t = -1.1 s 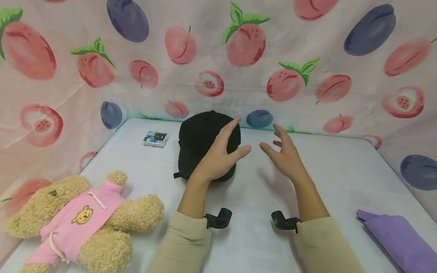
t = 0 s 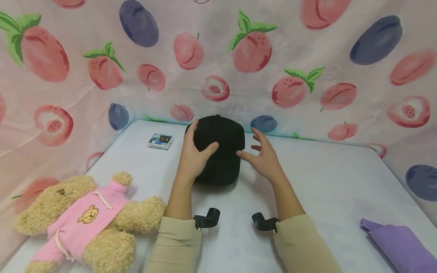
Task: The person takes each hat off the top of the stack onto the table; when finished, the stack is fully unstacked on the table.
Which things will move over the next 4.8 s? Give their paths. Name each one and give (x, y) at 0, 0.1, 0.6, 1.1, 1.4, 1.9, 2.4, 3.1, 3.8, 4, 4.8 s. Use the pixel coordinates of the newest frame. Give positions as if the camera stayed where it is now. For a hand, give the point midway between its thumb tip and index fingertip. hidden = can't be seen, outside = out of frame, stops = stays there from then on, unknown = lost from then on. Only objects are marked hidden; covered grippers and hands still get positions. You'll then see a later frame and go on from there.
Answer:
plain black baseball cap: (216, 149) (216, 149) (215, 149) (214, 150) (215, 148) (215, 146) (217, 143) (223, 141) (233, 140) (237, 139) (252, 141)
left hand: (208, 130) (207, 132) (202, 141) (201, 148) (202, 147) (203, 144) (204, 140) (210, 138) (221, 137) (224, 137) (238, 137)
right hand: (246, 139) (245, 139) (239, 141) (236, 143) (235, 145) (235, 144) (238, 141) (246, 138) (257, 137) (260, 137) (276, 140)

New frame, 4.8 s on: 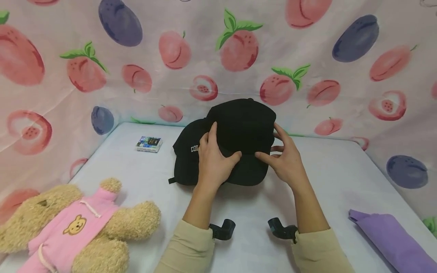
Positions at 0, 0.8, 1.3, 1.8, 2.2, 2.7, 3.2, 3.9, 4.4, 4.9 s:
plain black baseball cap: (242, 140) (261, 144) (266, 145) (274, 150) (282, 150) (288, 155) (292, 157) (295, 161) (298, 161) (301, 161)
left hand: (228, 137) (246, 141) (251, 143) (260, 147) (268, 148) (273, 153) (277, 156) (280, 160) (284, 160) (288, 162)
right hand: (266, 138) (285, 140) (290, 140) (298, 144) (306, 145) (311, 150) (315, 153) (318, 156) (320, 156) (322, 156)

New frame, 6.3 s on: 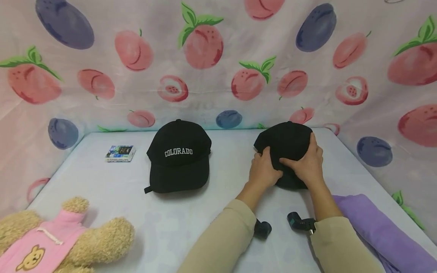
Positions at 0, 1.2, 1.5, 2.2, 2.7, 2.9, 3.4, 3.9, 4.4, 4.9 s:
plain black baseball cap: (285, 153) (293, 151) (296, 151) (303, 148) (307, 147) (308, 146) (313, 146) (315, 144) (318, 143) (320, 142)
left hand: (276, 158) (270, 176) (264, 174) (256, 176) (251, 176) (249, 175) (238, 162) (222, 150) (183, 134) (157, 136)
right hand: (298, 147) (306, 144) (309, 144) (315, 142) (320, 142) (320, 142) (325, 143) (329, 143) (331, 141) (332, 141)

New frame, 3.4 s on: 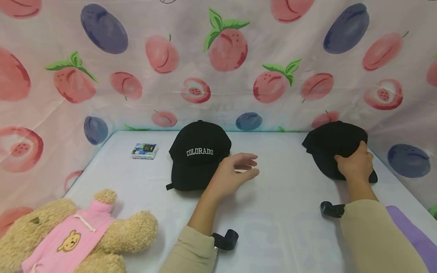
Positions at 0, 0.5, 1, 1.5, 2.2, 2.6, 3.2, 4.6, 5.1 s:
plain black baseball cap: (338, 151) (341, 150) (344, 148) (345, 147) stops
left hand: (259, 164) (243, 151) (206, 135) (181, 136) (184, 151) (188, 153) stops

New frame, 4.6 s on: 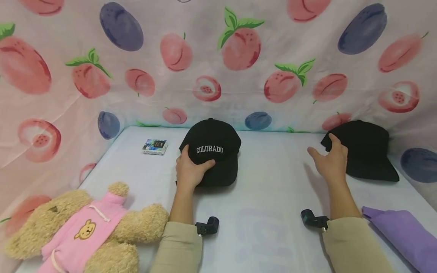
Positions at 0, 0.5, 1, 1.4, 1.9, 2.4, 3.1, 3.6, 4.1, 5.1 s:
black COLORADO baseball cap: (210, 152) (210, 152) (210, 152) (210, 152) (210, 152) (210, 152) (211, 152) (214, 148) (217, 146) (227, 141)
right hand: (322, 140) (305, 142) (287, 142) (277, 141) (260, 141) (241, 145) (231, 149) (234, 146) (238, 142) (250, 137)

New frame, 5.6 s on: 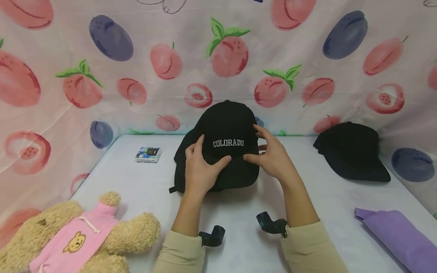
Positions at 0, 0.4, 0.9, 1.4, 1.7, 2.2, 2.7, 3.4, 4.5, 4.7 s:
black COLORADO baseball cap: (227, 145) (234, 145) (242, 147) (251, 149) (258, 150) (263, 151) (269, 152) (278, 155) (287, 156) (289, 156)
left hand: (217, 144) (223, 145) (231, 147) unknown
right hand: (250, 140) (256, 140) (264, 141) (272, 143) (279, 144) (284, 145) (290, 147) (298, 149) (305, 152) (306, 153)

